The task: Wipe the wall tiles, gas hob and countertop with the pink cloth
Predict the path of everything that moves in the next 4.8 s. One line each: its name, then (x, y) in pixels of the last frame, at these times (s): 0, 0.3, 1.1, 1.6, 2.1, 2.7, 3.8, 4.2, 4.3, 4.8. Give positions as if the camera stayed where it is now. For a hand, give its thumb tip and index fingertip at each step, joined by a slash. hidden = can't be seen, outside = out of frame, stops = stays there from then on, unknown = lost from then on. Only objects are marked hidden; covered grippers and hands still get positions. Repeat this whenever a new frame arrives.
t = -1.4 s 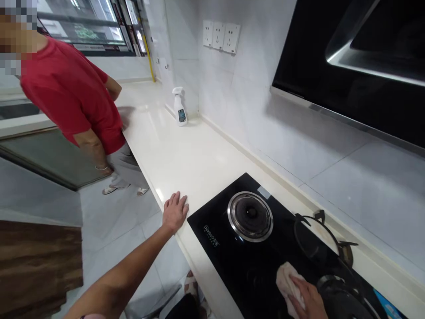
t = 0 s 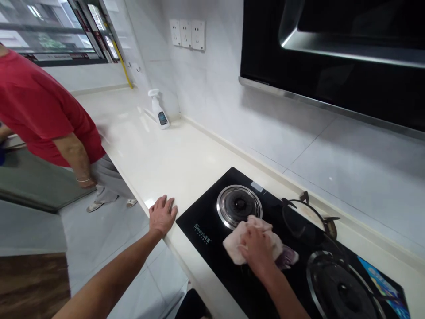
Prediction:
pink cloth: (258, 241) (276, 236) (234, 182) (202, 240) (205, 212) (189, 230) (190, 230) (236, 243) (257, 240) (263, 213)
right hand: (244, 249)/(244, 246) (268, 243)/(266, 233) (217, 186)/(218, 181) (191, 259)/(186, 253) (226, 195)/(226, 190) (190, 235)/(192, 218) (190, 238)/(196, 225) (241, 245)/(245, 244) (258, 238)/(262, 239) (264, 207)/(263, 201)

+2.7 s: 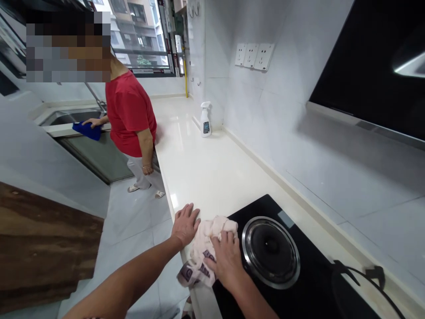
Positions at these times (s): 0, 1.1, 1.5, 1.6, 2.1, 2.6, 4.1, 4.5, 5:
pink cloth: (209, 248) (209, 250) (258, 290) (286, 300) (300, 265) (272, 214) (254, 273) (293, 293) (304, 274)
right hand: (209, 255)/(214, 236) (208, 259)/(216, 246) (265, 297)/(270, 297) (289, 298)/(295, 301) (304, 258)/(303, 249) (263, 216)/(265, 210) (257, 294)/(248, 283) (296, 313)/(281, 295) (296, 283)/(297, 268)

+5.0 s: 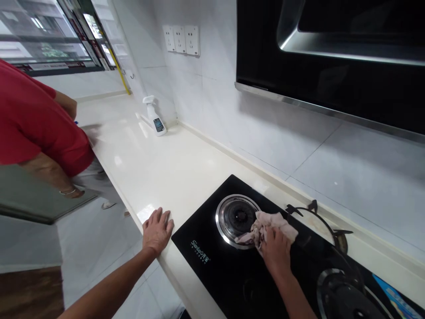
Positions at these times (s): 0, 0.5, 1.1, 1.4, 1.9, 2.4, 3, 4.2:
pink cloth: (269, 230) (255, 197) (223, 190) (207, 208) (224, 249) (279, 246) (277, 273) (222, 266)
left hand: (169, 220)/(169, 212) (170, 220)/(169, 212) (169, 220)/(168, 213) (168, 220)/(167, 212) (169, 216)/(168, 210) (171, 214)/(169, 208) (172, 216)/(169, 209) (166, 211)/(168, 204)
right hand: (265, 239)/(264, 228) (256, 202)/(251, 197) (222, 199)/(222, 194) (204, 225)/(204, 212) (222, 270)/(226, 256) (278, 263)/(277, 253) (275, 293)/(273, 287) (209, 283)/(216, 265)

